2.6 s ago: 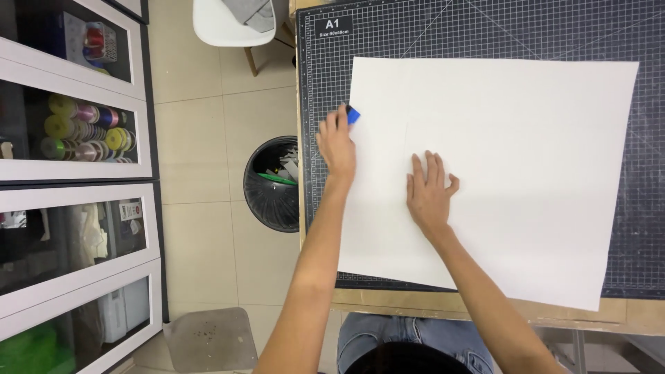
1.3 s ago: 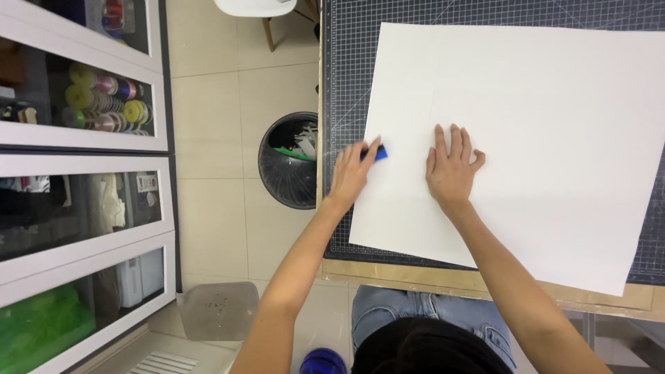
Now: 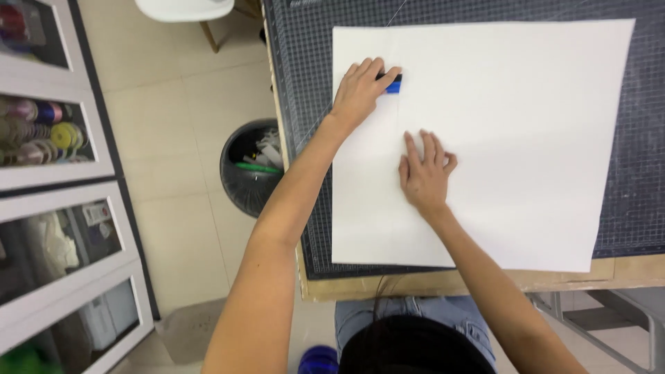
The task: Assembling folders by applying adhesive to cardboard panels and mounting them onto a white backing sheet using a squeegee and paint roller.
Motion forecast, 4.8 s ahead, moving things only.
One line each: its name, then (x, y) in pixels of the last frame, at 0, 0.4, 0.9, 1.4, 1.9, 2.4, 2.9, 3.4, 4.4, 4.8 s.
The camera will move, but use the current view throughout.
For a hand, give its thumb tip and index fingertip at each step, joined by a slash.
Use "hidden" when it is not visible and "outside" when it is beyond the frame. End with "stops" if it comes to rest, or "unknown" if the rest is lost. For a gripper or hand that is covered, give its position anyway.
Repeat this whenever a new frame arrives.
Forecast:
blue squeegee with black felt edge: (387, 83) (319, 221) (346, 220) (367, 219) (430, 211) (412, 191) (414, 170) (410, 122) (341, 187) (344, 113)
left hand: (364, 88)/(394, 73) (328, 229)/(339, 218) (357, 227)/(364, 217) (374, 224)/(385, 215) (378, 220)/(373, 196) (375, 210)/(360, 187) (374, 212)/(359, 188) (372, 210)/(355, 187) (343, 225)/(314, 204) (342, 229)/(314, 206)
right hand: (405, 156)/(407, 135) (404, 158)/(404, 137) (404, 158)/(406, 136) (411, 158)/(409, 138) (416, 215)/(423, 194) (406, 194)/(394, 186) (407, 183)/(397, 172) (404, 136)/(399, 126) (335, 190)/(327, 177) (342, 130)/(339, 118)

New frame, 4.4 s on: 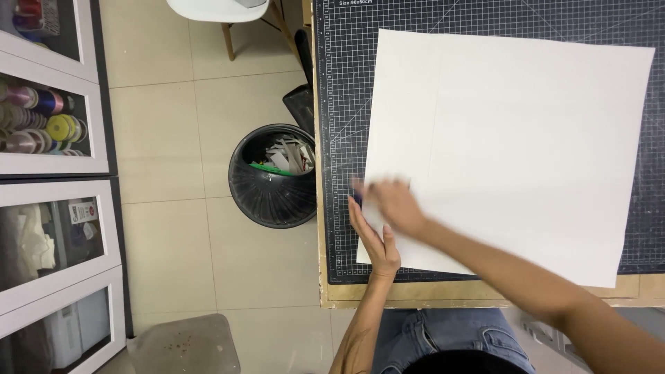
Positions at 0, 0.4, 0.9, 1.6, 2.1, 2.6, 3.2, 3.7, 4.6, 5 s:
blue squeegee with black felt edge: (376, 190) (380, 119) (400, 168) (431, 143) (451, 198) (500, 202) (592, 148) (610, 119) (572, 223) (577, 172)
left hand: (384, 225)/(354, 202) (385, 228)/(354, 204) (392, 229)/(362, 202) (398, 223)/(383, 197) (409, 215)/(397, 189) (421, 217)/(404, 189) (482, 200)/(458, 176) stops
right hand: (370, 193)/(362, 179) (377, 135)/(375, 123) (396, 173)/(384, 163) (430, 145)/(422, 140) (450, 197)/(437, 191) (498, 201)/(480, 194) (582, 154)/(578, 139) (579, 131)/(583, 110) (560, 217)/(546, 204) (571, 162)/(566, 144)

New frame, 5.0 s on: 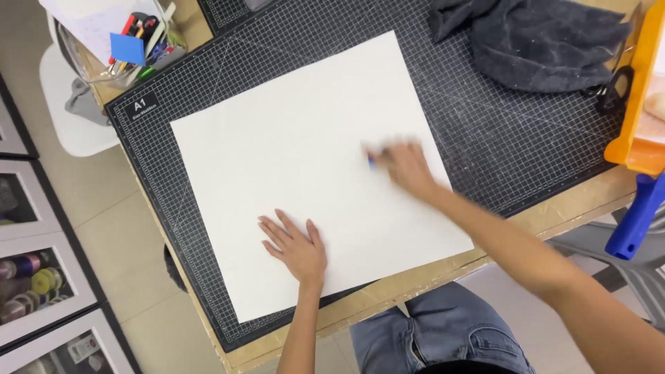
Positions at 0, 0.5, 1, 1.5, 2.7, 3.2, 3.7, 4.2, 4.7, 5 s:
blue squeegee with black felt edge: (389, 157) (424, 155) (311, 61) (239, 94) (508, 127) (508, 127) hidden hidden hidden hidden
white backing sheet with mounted panels: (320, 177) (320, 177) (320, 177) (320, 177) (328, 172) (321, 172) (229, 118) hidden outside outside
right hand: (387, 147)/(370, 136) (421, 160)/(411, 153) (312, 74)/(291, 58) (237, 105)/(235, 104) (435, 134)/(451, 129) (417, 159)/(408, 146) (391, 44)/(351, 19) unknown

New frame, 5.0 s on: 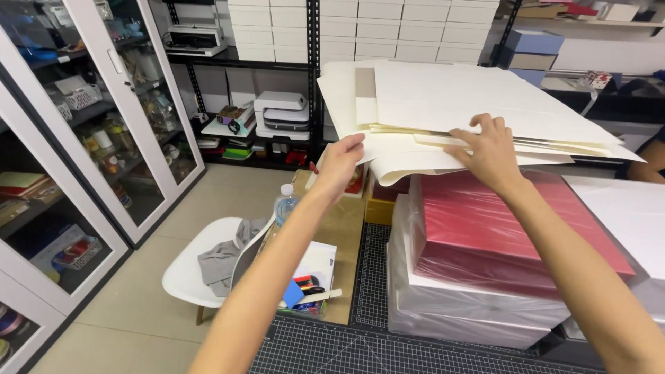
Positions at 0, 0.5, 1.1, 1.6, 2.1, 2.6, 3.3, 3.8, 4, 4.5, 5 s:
white backing sheet with mounted panels: (473, 100) (473, 100) (492, 105) (499, 87) (481, 93) (468, 88) (474, 89) (486, 101) (487, 96) (490, 103) (510, 101)
stack of cream sheets with cardboard panels: (457, 131) (472, 133) (485, 139) (494, 103) (473, 113) (454, 108) (455, 108) (464, 128) (466, 121) (477, 134) (499, 130)
left hand: (362, 148)/(362, 134) (411, 153)/(410, 126) (438, 126)/(441, 127) (422, 87)/(426, 99) (425, 137)/(431, 125) (397, 141)/(401, 142) (407, 129)/(411, 130) (432, 139)/(429, 144) (451, 133)/(449, 137) (455, 129)/(458, 131) (466, 127)/(464, 131)
right hand: (450, 148)/(453, 134) (453, 160)/(444, 151) (469, 151)/(469, 151) (483, 151)/(474, 145) (499, 117)/(504, 121) (502, 109)/(505, 110) (501, 115)/(501, 93) (482, 128)/(468, 119) (487, 116)/(474, 116) (503, 130)/(500, 116) (427, 155)/(434, 140)

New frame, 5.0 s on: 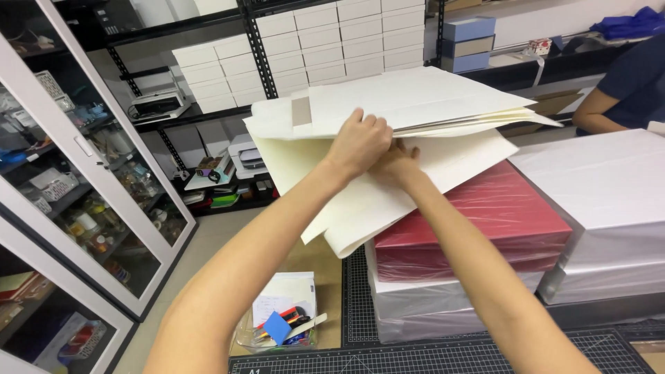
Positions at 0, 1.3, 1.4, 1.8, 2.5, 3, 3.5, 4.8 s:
white backing sheet with mounted panels: (410, 100) (415, 116) (415, 116) (415, 116) hidden hidden hidden hidden
stack of cream sheets with cardboard panels: (410, 128) (415, 158) (415, 158) (415, 158) hidden hidden hidden hidden
plain white backing sheet: (400, 187) (370, 201) (370, 201) (454, 261) outside outside outside outside
left hand: (382, 132)/(382, 136) (412, 158)/(428, 140) (412, 156)/(426, 139) (402, 158)/(415, 142) outside outside unknown
right hand: (366, 164)/(372, 149) (428, 181)/(434, 188) (427, 182)/(432, 187) (594, 268)/(584, 263) outside outside unknown

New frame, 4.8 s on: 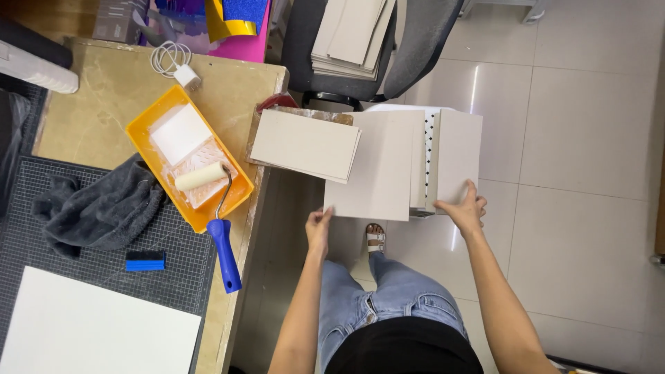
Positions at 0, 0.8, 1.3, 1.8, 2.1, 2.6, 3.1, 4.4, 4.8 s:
large square cardboard panel: (372, 168) (389, 252) (37, 364) outside outside outside outside outside outside
narrow cardboard panel: (458, 158) (489, 161) (281, 298) outside outside outside outside outside outside
narrow cardboard panel: hidden hidden hidden outside outside outside (77, 324) (77, 333) (77, 333)
left hand: (331, 207)/(327, 214) (358, 277)/(346, 280) outside outside outside outside outside outside outside
right hand: (432, 201)/(469, 181) (481, 184)/(469, 164) unknown

